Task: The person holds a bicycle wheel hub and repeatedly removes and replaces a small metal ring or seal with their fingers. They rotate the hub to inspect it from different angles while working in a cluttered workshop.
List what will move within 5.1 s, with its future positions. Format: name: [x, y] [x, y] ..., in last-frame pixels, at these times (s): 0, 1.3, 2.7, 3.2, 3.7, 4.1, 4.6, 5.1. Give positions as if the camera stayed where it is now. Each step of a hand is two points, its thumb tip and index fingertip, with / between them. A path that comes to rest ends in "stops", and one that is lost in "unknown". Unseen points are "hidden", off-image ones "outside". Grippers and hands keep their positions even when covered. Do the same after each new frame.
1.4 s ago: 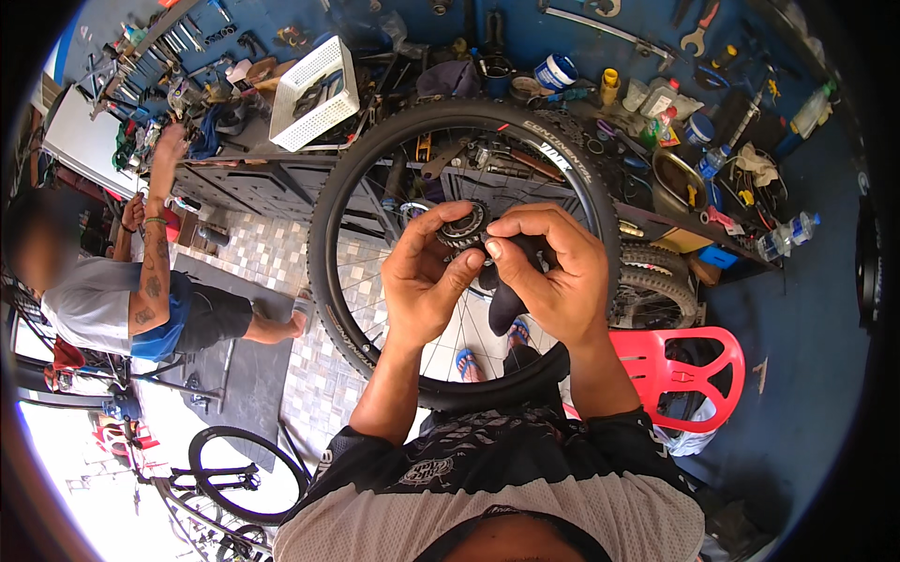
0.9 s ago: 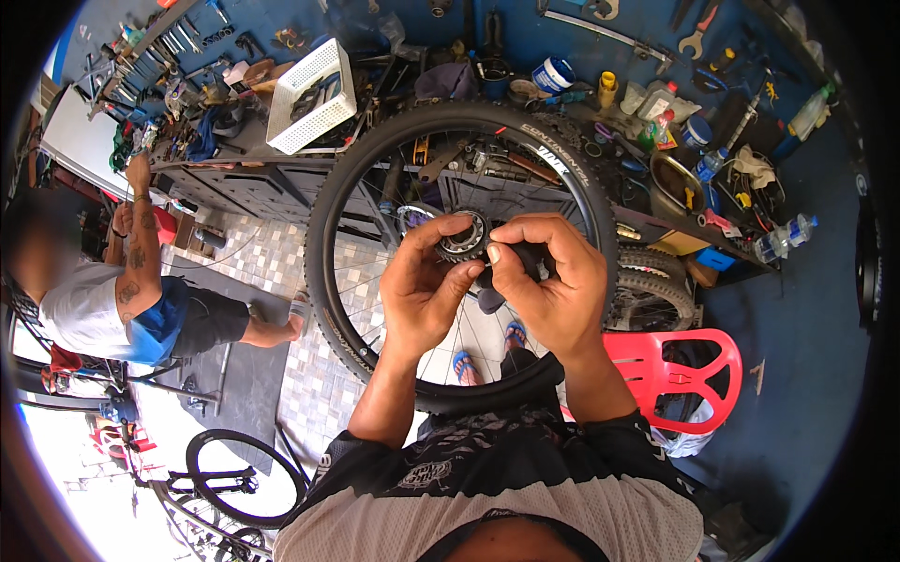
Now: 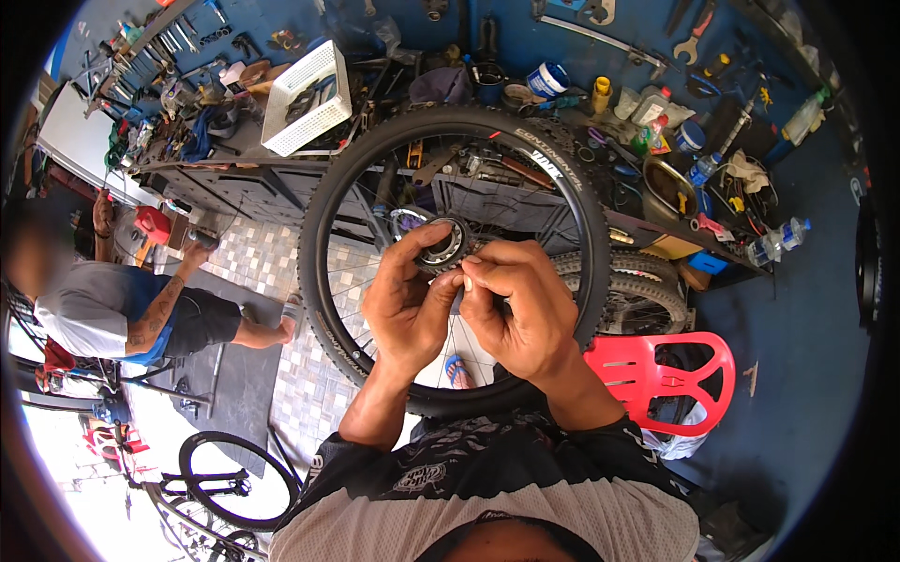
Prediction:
dark grey cloth rag: hidden [479, 308] [474, 308] [493, 290] [464, 310] [471, 306] [479, 311] [482, 311]
right hand: [469, 276]/[473, 262] [475, 266]/[492, 253] [477, 256]/[484, 244] [476, 261]/[488, 246] [465, 271]/[472, 258] [476, 267]/[478, 255] [471, 267]/[476, 252] [471, 265]/[487, 258]

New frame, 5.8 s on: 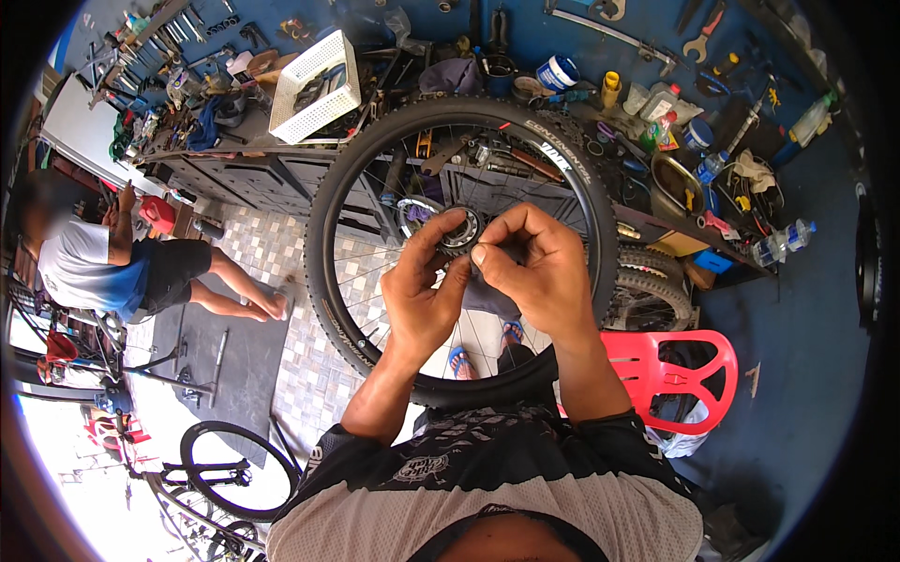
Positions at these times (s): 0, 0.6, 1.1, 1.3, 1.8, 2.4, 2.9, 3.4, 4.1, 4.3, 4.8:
right hand: [473, 257]/[488, 243] [479, 260]/[495, 249] [483, 250]/[488, 225] [494, 243]/[494, 224] [481, 248]/[486, 229] [470, 253]/[479, 238] [478, 258]/[488, 245] [468, 256]/[479, 244] [474, 256]/[483, 237] [478, 250]/[487, 233] [472, 256]/[485, 248]

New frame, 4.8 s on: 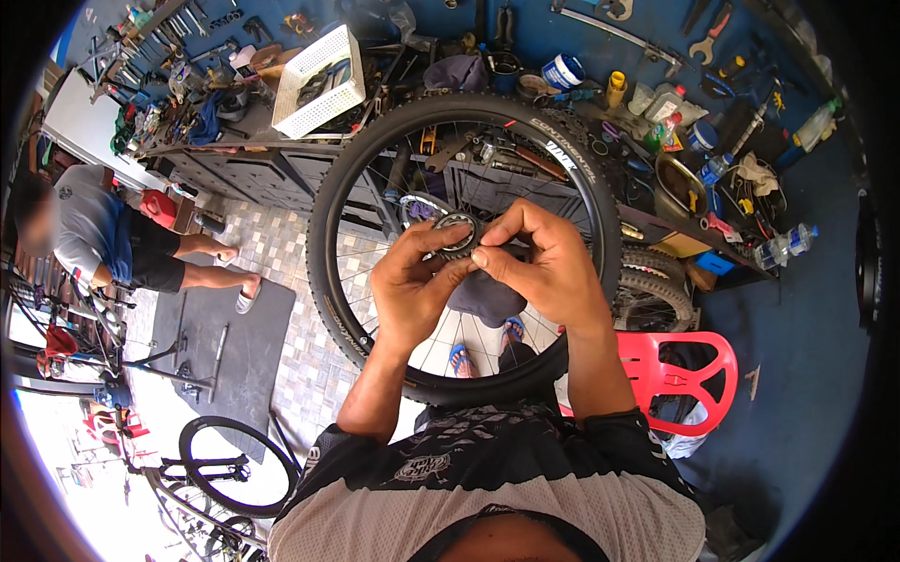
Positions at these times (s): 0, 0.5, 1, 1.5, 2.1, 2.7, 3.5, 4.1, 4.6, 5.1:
dark grey cloth rag: [487, 294] [497, 280] [516, 280] [482, 287] [482, 286] [472, 287] [475, 285] [485, 293] stops
left hand: [471, 266]/[461, 230] [455, 259]/[456, 221] [464, 266]/[456, 229] [459, 267]/[450, 232] [465, 266]/[456, 233] [456, 258]/[443, 219] [461, 249]/[447, 213] [470, 257]/[465, 227] stops
right hand: [479, 254]/[491, 247] [513, 230]/[513, 214] [502, 257]/[497, 237] [480, 257]/[482, 239] [485, 245]/[489, 229] [481, 244]/[486, 228] [484, 244]/[488, 230] [484, 248]/[496, 233] [482, 254]/[496, 225] [478, 252]/[489, 228]

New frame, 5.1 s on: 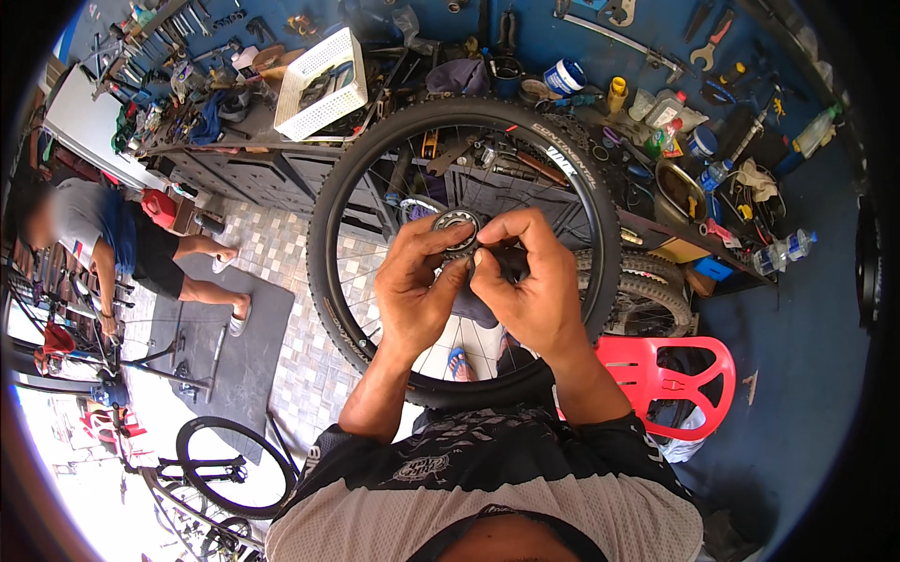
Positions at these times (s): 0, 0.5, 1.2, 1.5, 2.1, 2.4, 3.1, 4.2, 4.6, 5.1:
black metal freehub body: [456, 233] [456, 238] [459, 254] [452, 243] [448, 240] [452, 236] [452, 239] [469, 282] [479, 260] [476, 240]
dark grey cloth rag: [485, 292] [508, 278] [491, 302] [478, 295] [477, 295] [478, 296] [573, 279] [632, 169] [631, 182] [631, 182]
left hand: [467, 262]/[464, 228] [458, 261]/[450, 224] [475, 287]/[463, 248] [461, 274]/[450, 235] [468, 270]/[456, 232] [467, 265]/[458, 227] [457, 244]/[442, 212] [484, 298]/[473, 266] [494, 277]/[483, 243] [491, 258]/[478, 216]
right hand: [480, 257]/[491, 233] [527, 234]/[520, 222] [488, 262]/[496, 248] [475, 266]/[481, 248] [475, 267]/[480, 249] [480, 264]/[485, 249] [617, 230]/[621, 221] [624, 163]/[627, 152] [601, 170]/[597, 147] [607, 152]/[615, 132]

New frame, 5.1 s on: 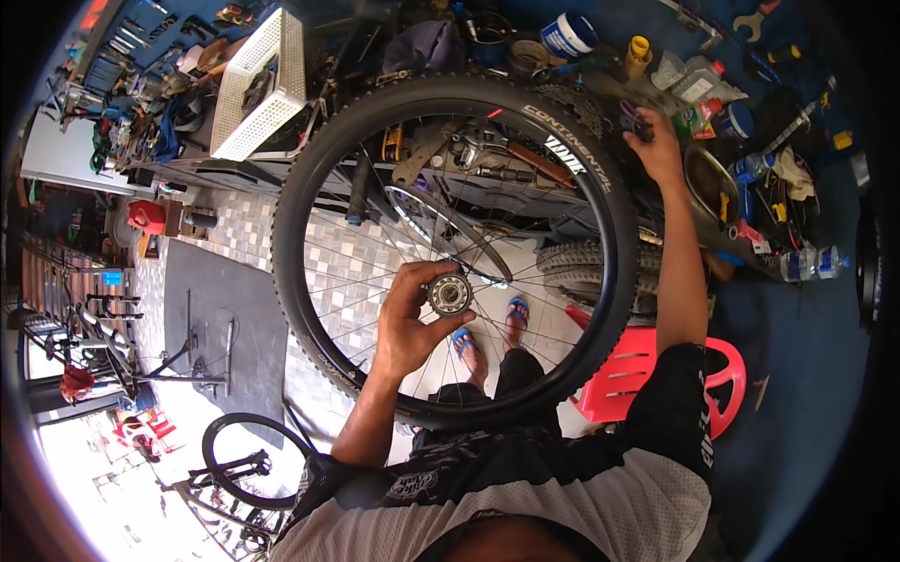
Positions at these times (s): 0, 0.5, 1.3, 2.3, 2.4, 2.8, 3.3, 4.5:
black metal freehub body: [449, 294] [438, 293] [452, 359] [447, 351] [447, 351] [443, 376] [441, 388] [451, 395]
thin metal spring ring: hidden [583, 227] hidden hidden hidden [418, 373] [418, 385] [429, 395]
left hand: [468, 314]/[450, 262] [442, 320]/[431, 253] [461, 392]/[419, 335] [452, 380]/[424, 368] [452, 378]/[424, 365] [439, 416]/[410, 383] [430, 422]/[428, 363] [418, 420]/[427, 378]
right hand: [626, 134]/[637, 108] [562, 264]/[588, 202] [466, 407]/[484, 317] [473, 395]/[456, 300] [472, 397]/[455, 301] [443, 405]/[448, 315] [442, 421]/[446, 330] [433, 426]/[441, 340]

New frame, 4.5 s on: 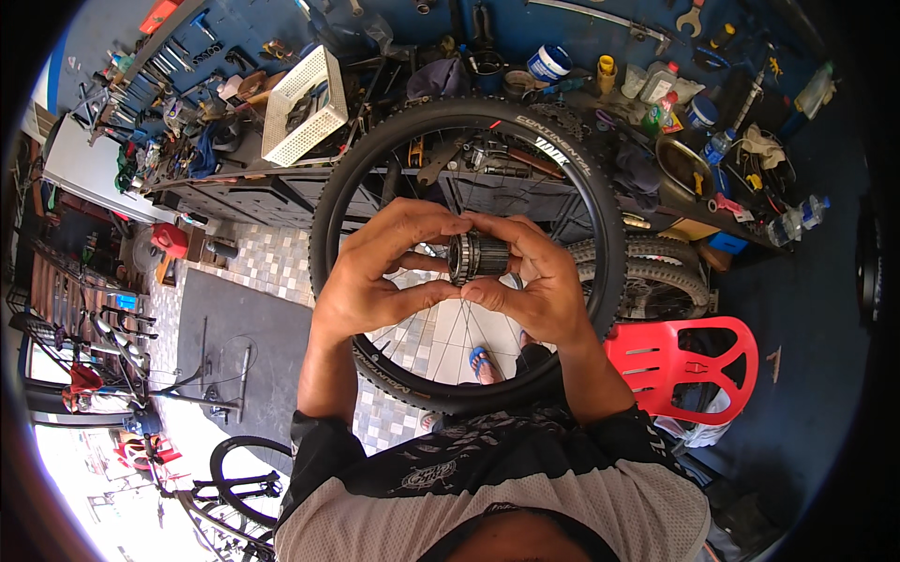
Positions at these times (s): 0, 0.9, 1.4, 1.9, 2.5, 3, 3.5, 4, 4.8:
black metal freehub body: [478, 257] [473, 257] [471, 258] [473, 255] [478, 232] [482, 234] [485, 235] [480, 237] [480, 241]
thin metal spring ring: [461, 259] [462, 258] [461, 260] [466, 255] [476, 230] stops
right hand: [465, 296]/[468, 222] [465, 295]/[467, 213] [464, 298]/[463, 215] [473, 294]/[469, 211] [485, 254]/[477, 204] [496, 244]/[475, 207] [512, 232]/[468, 210] [515, 231]/[459, 217] [502, 244]/[472, 202]

